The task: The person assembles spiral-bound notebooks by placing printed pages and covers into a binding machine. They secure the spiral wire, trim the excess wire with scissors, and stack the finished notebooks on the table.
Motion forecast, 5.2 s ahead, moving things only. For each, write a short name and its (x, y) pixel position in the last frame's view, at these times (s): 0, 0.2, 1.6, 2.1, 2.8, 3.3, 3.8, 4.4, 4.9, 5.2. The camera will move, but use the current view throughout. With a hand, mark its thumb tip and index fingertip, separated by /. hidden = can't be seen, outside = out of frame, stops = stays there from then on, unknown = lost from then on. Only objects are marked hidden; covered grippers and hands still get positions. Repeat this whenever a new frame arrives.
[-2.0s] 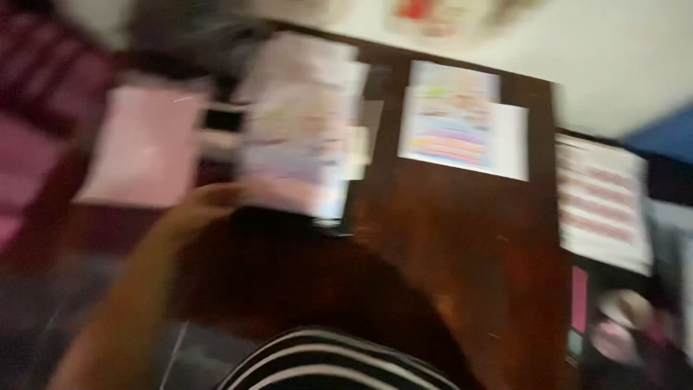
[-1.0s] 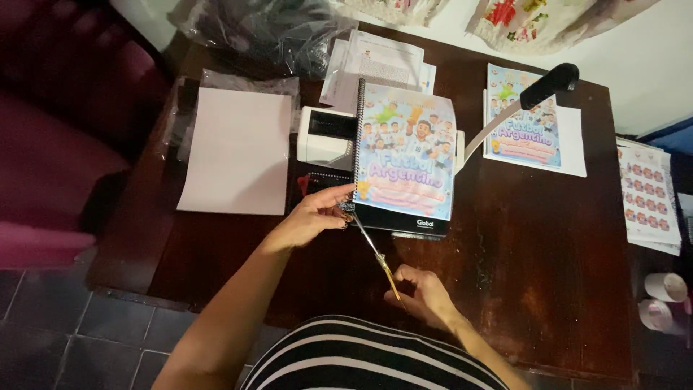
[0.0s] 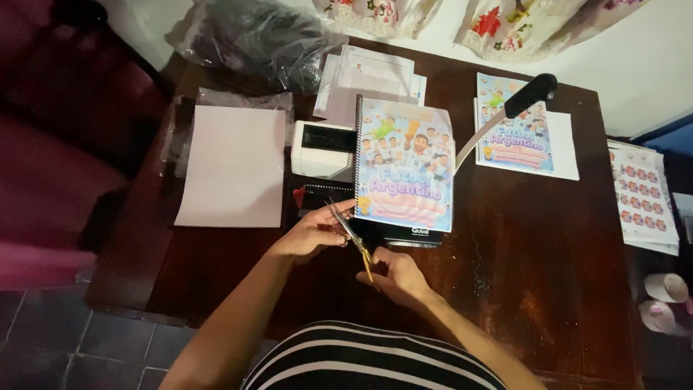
gold-handled scissors: (356, 241) (355, 240) (682, 336) (673, 337) (662, 339) stops
spiral-bound Futbol Argentino notebook: (404, 164) (406, 165) (337, 166) (388, 164) (430, 156) (453, 205) (498, 315) (572, 361) (557, 353) (555, 360)
left hand: (342, 241)/(355, 203) (340, 244)/(355, 206) (310, 215)/(311, 203) (297, 196)/(288, 186) (328, 144)/(328, 131) (406, 180)/(406, 166) (477, 267)/(480, 238) (527, 308)/(549, 297) (518, 295)/(533, 262) (531, 304)/(545, 278)
right hand: (361, 278)/(375, 270) (360, 278)/(372, 274) (667, 343)/(670, 343) (440, 218)/(436, 211) (456, 207)/(459, 202) (416, 296)/(418, 295) (512, 270)/(527, 248) (552, 312)/(558, 288) stops

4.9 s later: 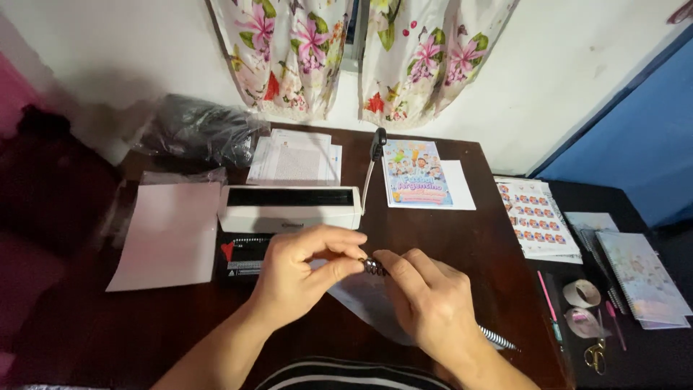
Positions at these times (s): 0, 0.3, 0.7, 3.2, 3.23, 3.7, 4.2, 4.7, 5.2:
spiral-bound Futbol Argentino notebook: (390, 305) (388, 310) (388, 308) hidden hidden (433, 286) (441, 290) (430, 290) (423, 285)
stack of spiral-bound notebooks: (637, 274) (637, 274) (637, 274) (626, 267) (628, 266) (637, 267) (636, 264) (626, 264) (664, 256)
right hand: (392, 281)/(381, 253) (391, 281)/(381, 253) (389, 283)/(381, 254) (612, 298)/(614, 279) (618, 299)/(617, 276) (604, 293)/(605, 282) (593, 282)/(616, 261) (604, 276)/(607, 277) (602, 278)/(618, 272)

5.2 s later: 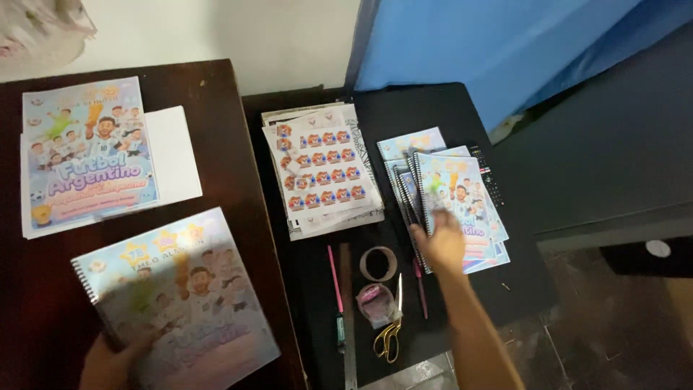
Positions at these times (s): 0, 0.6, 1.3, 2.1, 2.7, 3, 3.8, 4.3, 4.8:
spiral-bound Futbol Argentino notebook: (179, 309) (428, 215) (456, 214) (454, 212) (354, 242) (193, 314) (134, 331) (148, 305) (158, 309)
stack of spiral-bound notebooks: (453, 208) (465, 216) (465, 216) (435, 164) (188, 228) outside hidden outside outside
left hand: (155, 332)/(137, 322) (268, 337)/(269, 320) (412, 233)/(409, 218) (432, 194)/(405, 186) (259, 271)/(238, 194) (78, 366)/(51, 289) (38, 378)/outside (85, 322)/(41, 269) (94, 330)/(49, 273)
right hand: (412, 226)/(432, 211) (439, 270)/(444, 256) (471, 245)/(507, 247) (457, 233)/(485, 211) (380, 241)/(386, 203) (252, 293)/(257, 263) (179, 323)/(196, 274) (178, 305)/(190, 277) (181, 313)/(191, 291)

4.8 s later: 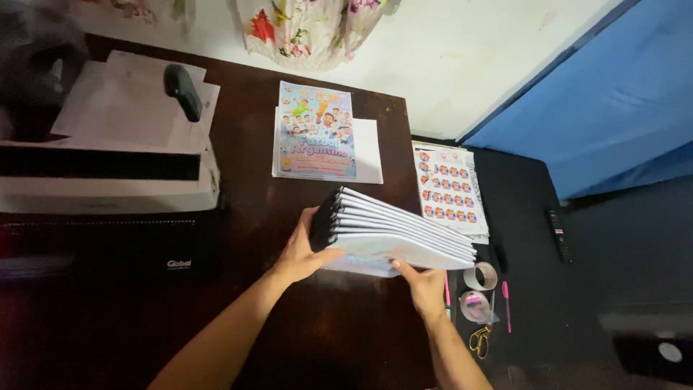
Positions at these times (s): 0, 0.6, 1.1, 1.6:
spiral-bound Futbol Argentino notebook: (384, 255) (387, 240) (525, 211) (617, 171)
stack of spiral-bound notebooks: (388, 230) (397, 228) (560, 203) (616, 166)
left hand: (340, 255)/(323, 207) (355, 253)/(353, 225) (505, 229)/(500, 213) (446, 265)/(446, 231)
right hand: (393, 263)/(399, 251) (443, 293)/(445, 236) (515, 278)/(521, 267) (590, 208)/(601, 197)

